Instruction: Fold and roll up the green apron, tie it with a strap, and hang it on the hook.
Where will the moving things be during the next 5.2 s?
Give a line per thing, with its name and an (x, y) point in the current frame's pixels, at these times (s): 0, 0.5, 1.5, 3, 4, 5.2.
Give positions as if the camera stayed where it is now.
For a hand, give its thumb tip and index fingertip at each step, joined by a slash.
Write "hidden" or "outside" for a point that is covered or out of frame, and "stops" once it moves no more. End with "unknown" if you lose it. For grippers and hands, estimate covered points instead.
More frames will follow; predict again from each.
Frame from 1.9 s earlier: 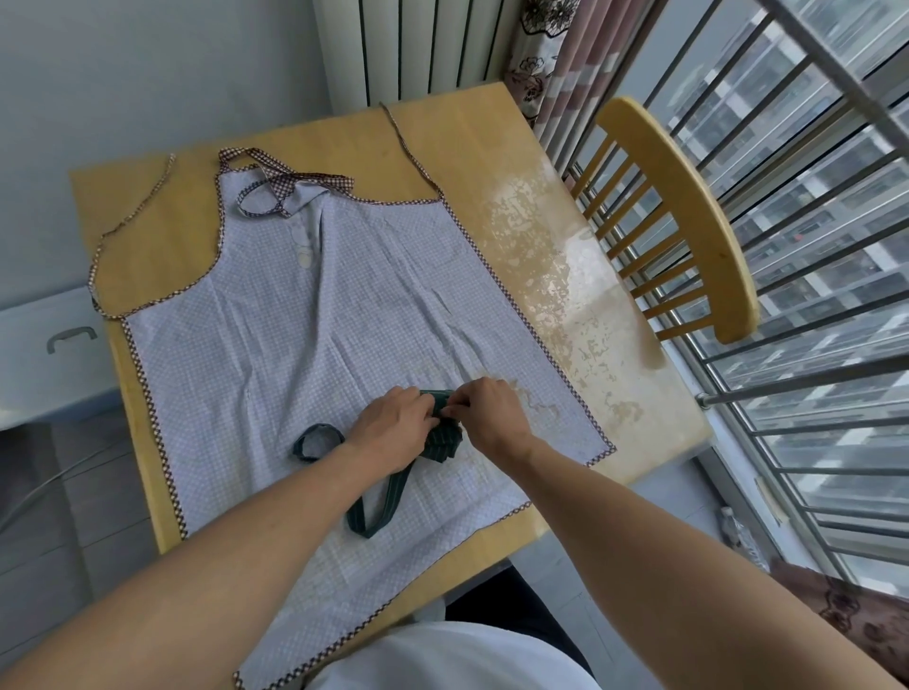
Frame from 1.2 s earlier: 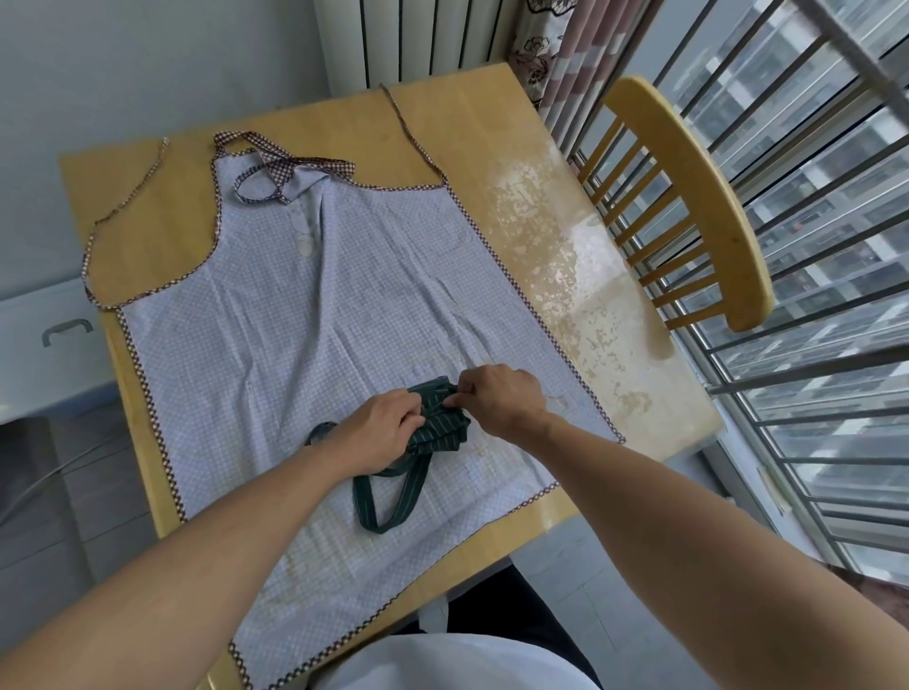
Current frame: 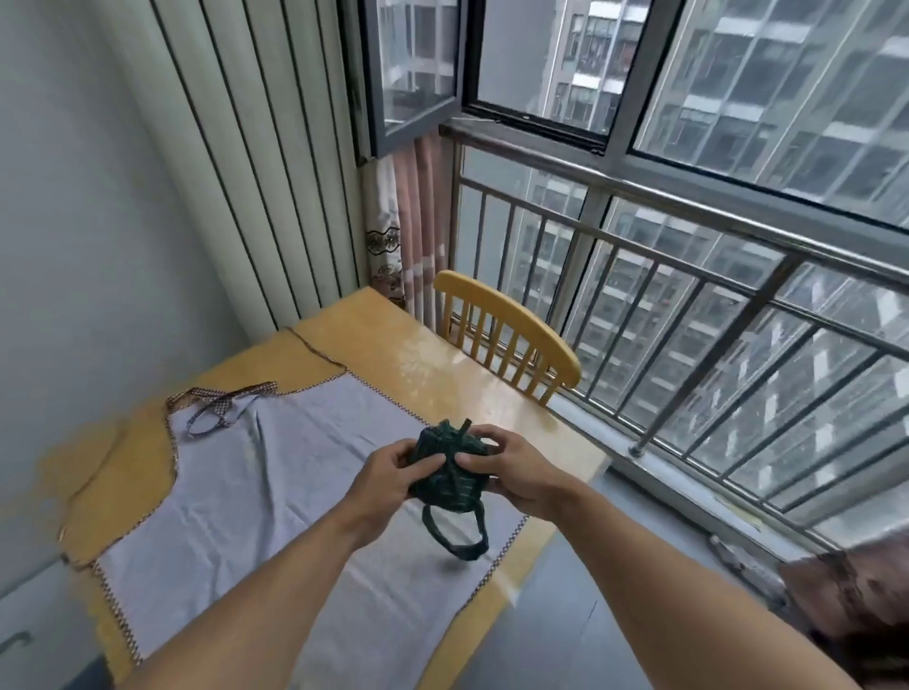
green striped apron: (449, 467) (791, 487) outside hidden hidden hidden
left hand: (439, 457)/(441, 455) (771, 464)/(770, 473) outside unknown
right hand: (457, 464)/(459, 446) (854, 538)/(831, 552) outside unknown

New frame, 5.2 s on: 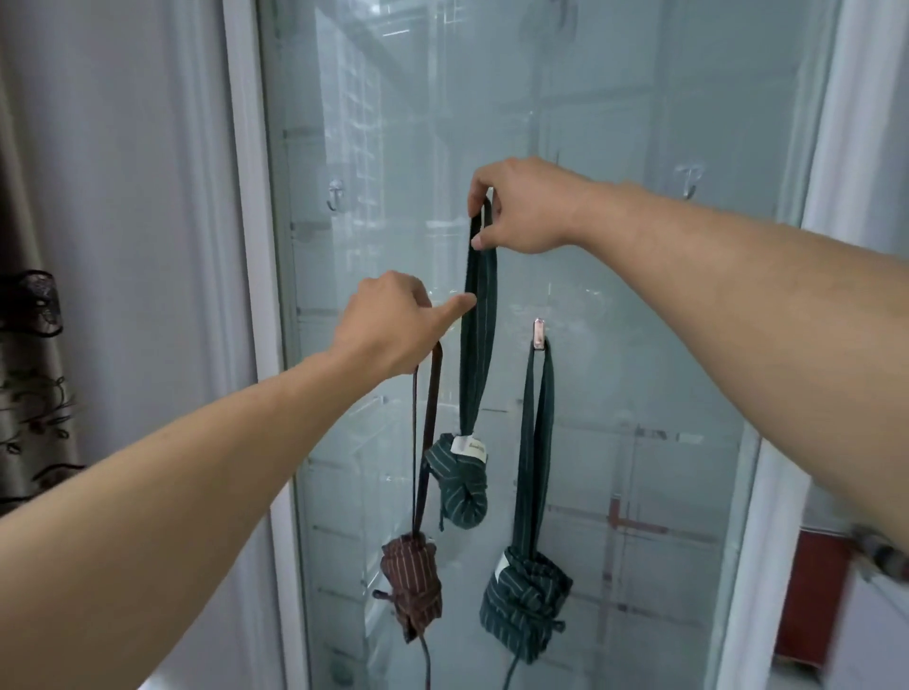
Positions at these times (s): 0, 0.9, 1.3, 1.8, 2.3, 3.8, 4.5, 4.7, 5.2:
green striped apron: (459, 479) (483, 478) (480, 488) (473, 479) stops
brown striped apron: (412, 583) (412, 583) (412, 583) (412, 583) (412, 583) (412, 583) (420, 589) (398, 586) (359, 523)
left hand: (475, 291)/(428, 325) (445, 500)/(464, 463) (489, 479)/(481, 461) (465, 456)/(458, 449) (461, 455)/(459, 463) (432, 513)/(415, 507) (441, 563)/(396, 555) (419, 557)/(393, 543) (347, 484)/(351, 479)
right hand: (473, 244)/(476, 216) (501, 470)/(528, 433) (453, 467)/(492, 441) (468, 490)/(483, 453) (475, 476)/(480, 440) (458, 458)/(489, 436) (460, 384)/(438, 378) (462, 355)/(434, 367) (390, 303)/(414, 303)

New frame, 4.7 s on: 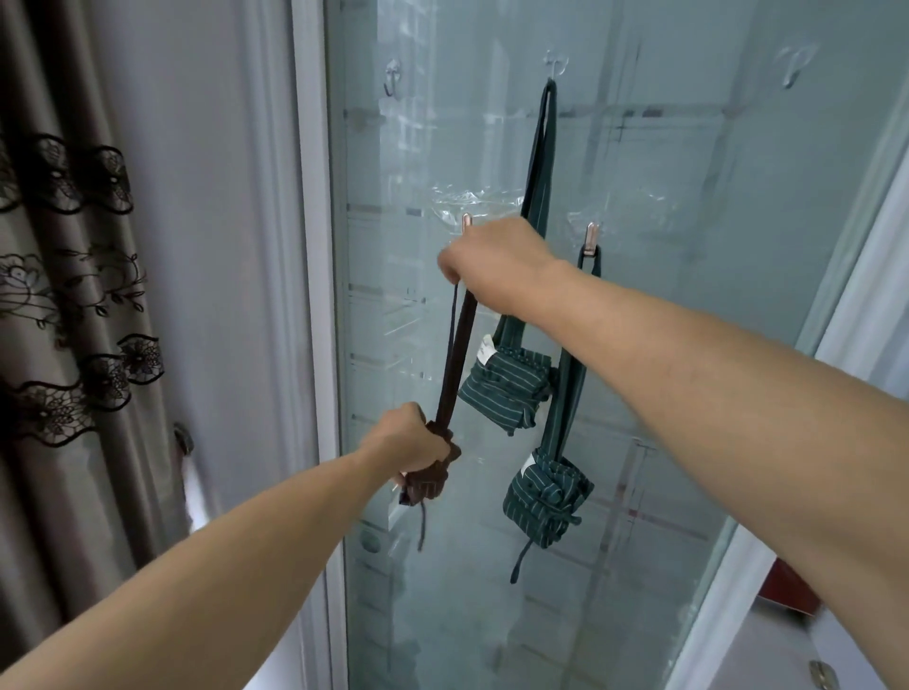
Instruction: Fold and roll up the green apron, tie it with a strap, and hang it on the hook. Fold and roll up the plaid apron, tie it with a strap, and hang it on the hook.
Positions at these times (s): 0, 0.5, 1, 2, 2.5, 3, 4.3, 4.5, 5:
brown striped apron: (426, 471) (391, 409) (420, 431) (444, 460) (466, 467) (461, 467) hidden hidden hidden
left hand: (448, 446)/(425, 433) (388, 373)/(391, 370) (418, 408)/(430, 407) (434, 443)/(444, 418) (476, 460)/(458, 432) (467, 459)/(448, 428) outside unknown
right hand: (509, 257)/(480, 268) (444, 193)/(467, 195) (441, 197)/(442, 178) (466, 222)/(456, 222) (473, 240)/(453, 238) (509, 485)/(552, 468) outside unknown

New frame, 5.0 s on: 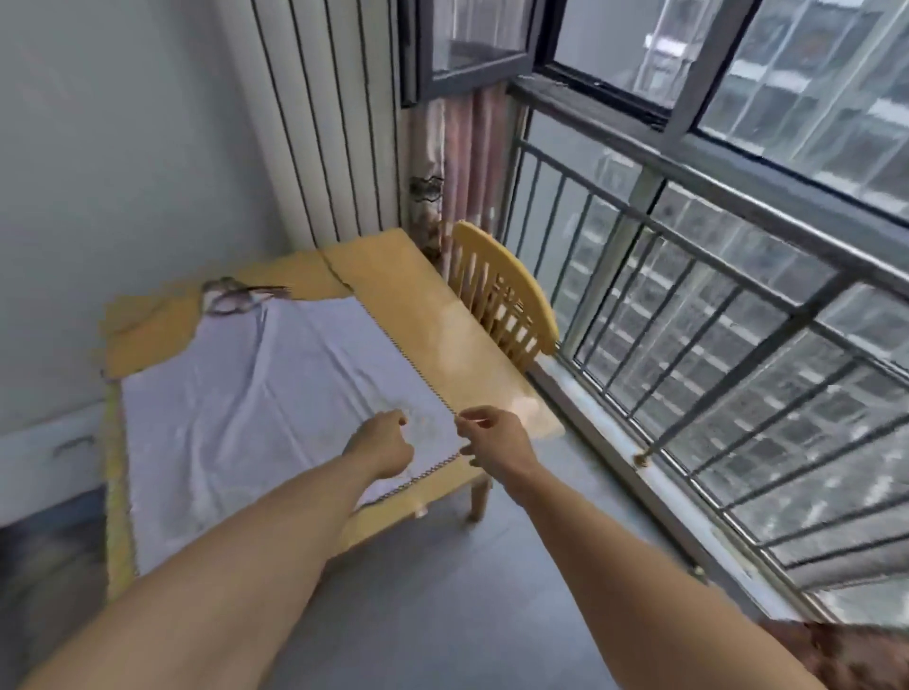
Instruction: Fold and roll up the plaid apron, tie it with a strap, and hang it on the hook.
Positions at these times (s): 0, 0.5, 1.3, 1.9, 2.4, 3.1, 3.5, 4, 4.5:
plaid apron with rabbit patches: (270, 413) (280, 395) (329, 372) (302, 389) (307, 411) (314, 384) (304, 393) (291, 406) (302, 430)
left hand: (403, 446)/(401, 418) (331, 429)/(308, 405) (417, 416)/(391, 388) (275, 365)/(322, 388) (300, 417)/(297, 418) (337, 340)/(333, 363) (264, 333)/(275, 342) (196, 370)/(197, 364) (127, 358)/(87, 368)
right hand: (457, 416)/(458, 420) (418, 407)/(430, 397) (493, 365)/(499, 372) (307, 479)/(293, 462) (325, 426)/(335, 422) (326, 338)/(327, 332) (314, 333)/(293, 316) (330, 369)/(313, 360) (315, 348)/(334, 348)

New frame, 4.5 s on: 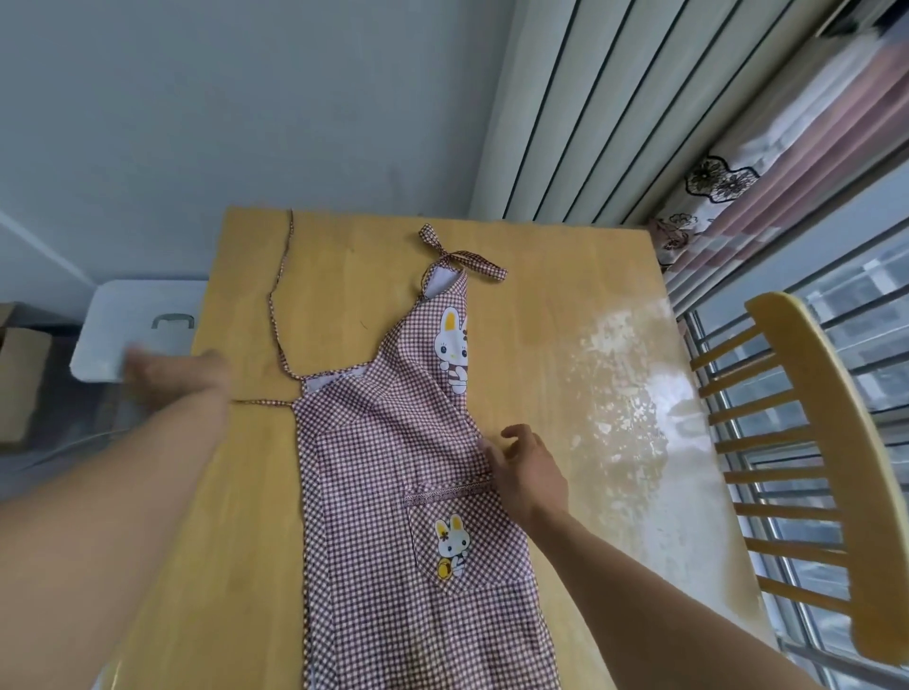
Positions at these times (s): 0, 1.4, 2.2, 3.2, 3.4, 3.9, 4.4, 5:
plaid apron with rabbit patches: (409, 498) (434, 465) (442, 449) (423, 472) (421, 472) (423, 521) (416, 561) (359, 585)
left hand: (226, 345)/(175, 336) (455, 449)/(403, 349) (455, 447)/(396, 350) (369, 386)/(337, 352) (360, 375)/(334, 348) (358, 578)/(297, 569) outside (329, 655)/(316, 675)
right hand: (481, 436)/(502, 431) (461, 302)/(477, 290) (442, 246)/(458, 224) (459, 316)/(492, 321) (468, 420)/(496, 407) (504, 600)/(545, 578) outside outside

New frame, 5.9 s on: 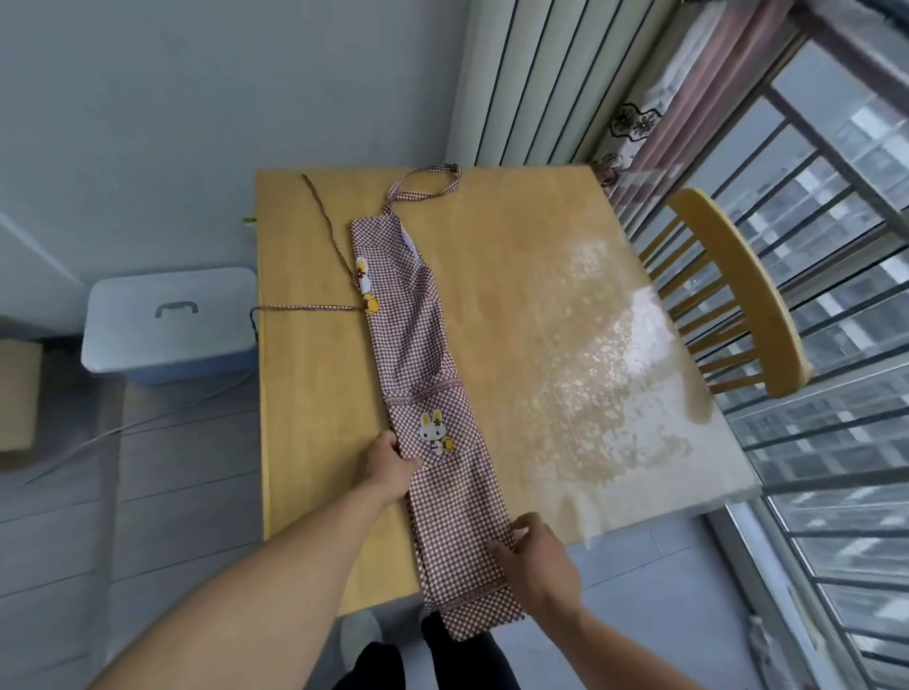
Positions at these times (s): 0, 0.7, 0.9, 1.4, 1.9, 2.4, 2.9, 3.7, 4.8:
plaid apron with rabbit patches: (430, 420) (427, 415) (428, 407) (432, 416) (425, 359) (416, 342) (413, 339) (430, 410) (422, 354)
left hand: (419, 461)/(404, 452) (409, 462)/(397, 411) (479, 507)/(471, 519) (393, 422)/(447, 451) (408, 325)/(405, 330) (373, 283)/(363, 287) (345, 298)/(334, 330) (384, 388)/(374, 366) (416, 360)/(419, 379)
right hand: (490, 538)/(512, 529) (472, 583)/(479, 588) (490, 509)/(497, 489) (485, 430)/(460, 416) (450, 293)/(444, 306) (409, 269)/(423, 257) (422, 307)/(445, 302) (464, 470)/(479, 479) (436, 318)/(428, 336)

